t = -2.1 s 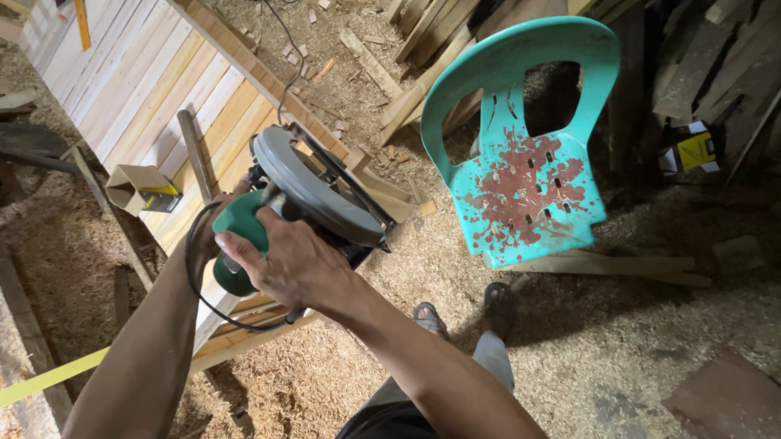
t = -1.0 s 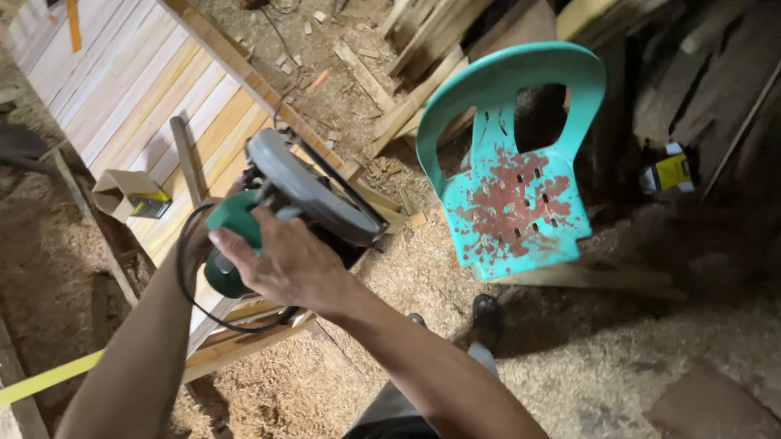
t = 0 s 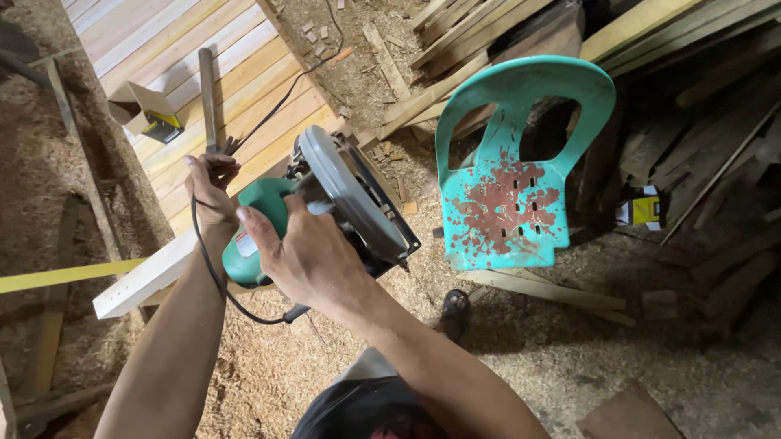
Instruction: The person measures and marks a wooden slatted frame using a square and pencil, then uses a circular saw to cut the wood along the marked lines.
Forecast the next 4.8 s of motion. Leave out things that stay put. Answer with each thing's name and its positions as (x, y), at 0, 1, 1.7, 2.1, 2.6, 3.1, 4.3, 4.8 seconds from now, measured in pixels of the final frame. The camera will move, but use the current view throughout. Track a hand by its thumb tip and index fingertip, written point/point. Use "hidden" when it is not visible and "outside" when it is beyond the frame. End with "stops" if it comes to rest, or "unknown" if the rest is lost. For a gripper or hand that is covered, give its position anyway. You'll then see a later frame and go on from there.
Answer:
green and grey circular saw: (315, 213) (250, 231) (153, 303) (114, 331) (73, 341) (9, 377) outside outside
left hand: (179, 151)/(227, 157) (187, 144)/(227, 147) (140, 225)/(155, 205) (107, 225)/(150, 223) (111, 216)/(157, 219) (74, 239)/(123, 242) outside/(17, 139) (24, 81)/(47, 89)
right hand: (242, 210)/(278, 212) (215, 214)/(261, 213) (149, 272)/(209, 276) (97, 309)/(158, 299) (84, 330)/(123, 312) (57, 354)/(77, 341) outside outside

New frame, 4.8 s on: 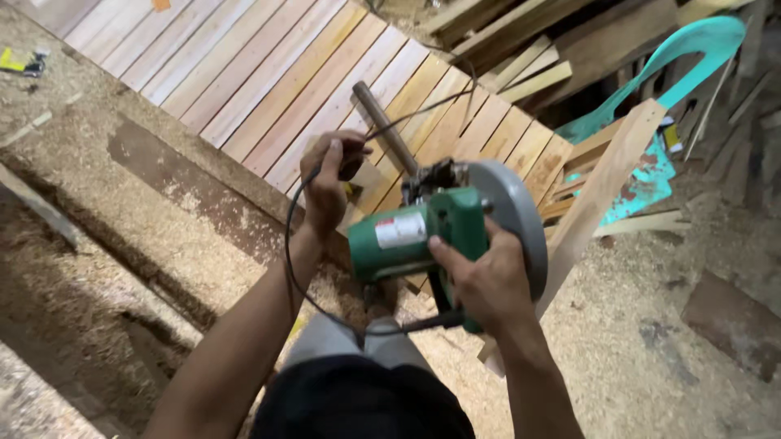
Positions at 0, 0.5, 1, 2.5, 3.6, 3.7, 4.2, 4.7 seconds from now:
green and grey circular saw: (449, 238) (379, 144) (267, 68) (243, 83) (241, 98) stops
orange try square with black handle: (161, 4) (161, 4) (161, 4) (161, 4) (161, 4) (161, 4) outside (201, 17)
short orange pencil: hidden outside outside outside outside outside outside (130, 39)
left hand: (333, 139)/(358, 142) (287, 47)/(313, 56) outside (177, 42)/(200, 12) outside outside outside outside
right hand: (433, 241)/(438, 232) (360, 137)/(370, 137) (251, 55)/(261, 68) (211, 70)/(246, 70) outside/(137, 5) outside outside/(129, 6) (150, 49)/(176, 51)

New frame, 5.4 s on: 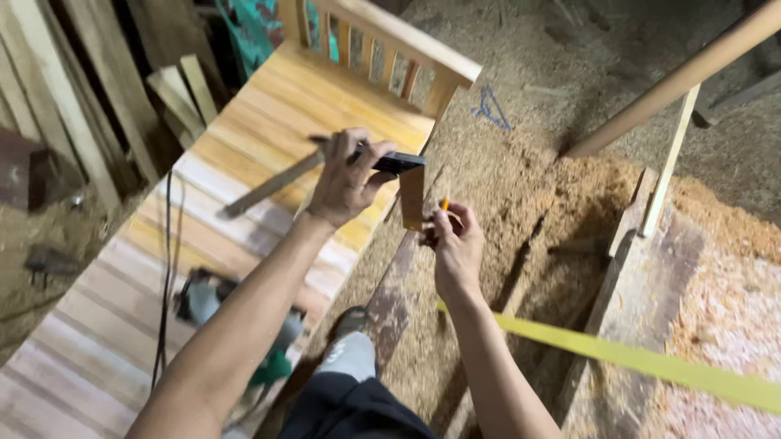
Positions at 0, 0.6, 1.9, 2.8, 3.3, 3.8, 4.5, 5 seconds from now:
orange try square with black handle: (410, 183) (448, 84) (450, 89) (451, 89) (450, 92) (451, 90) (363, 100) (252, 188)
short orange pencil: (444, 207) (465, 113) (461, 113) (459, 99) (474, 88) (454, 102) (421, 124) (281, 192)
left hand: (393, 172)/(390, 145) (447, 75)/(452, 53) (447, 82)/(455, 62) (446, 83)/(454, 64) (447, 82)/(456, 66) (448, 81)/(456, 63) (321, 97)/(317, 93) (220, 220)/(214, 217)
right hand: (444, 210)/(440, 203) (466, 132)/(464, 127) (461, 129)/(461, 124) (459, 108)/(456, 110) (476, 106)/(469, 109) (472, 93)/(466, 94) (427, 133)/(425, 132) (297, 200)/(300, 194)

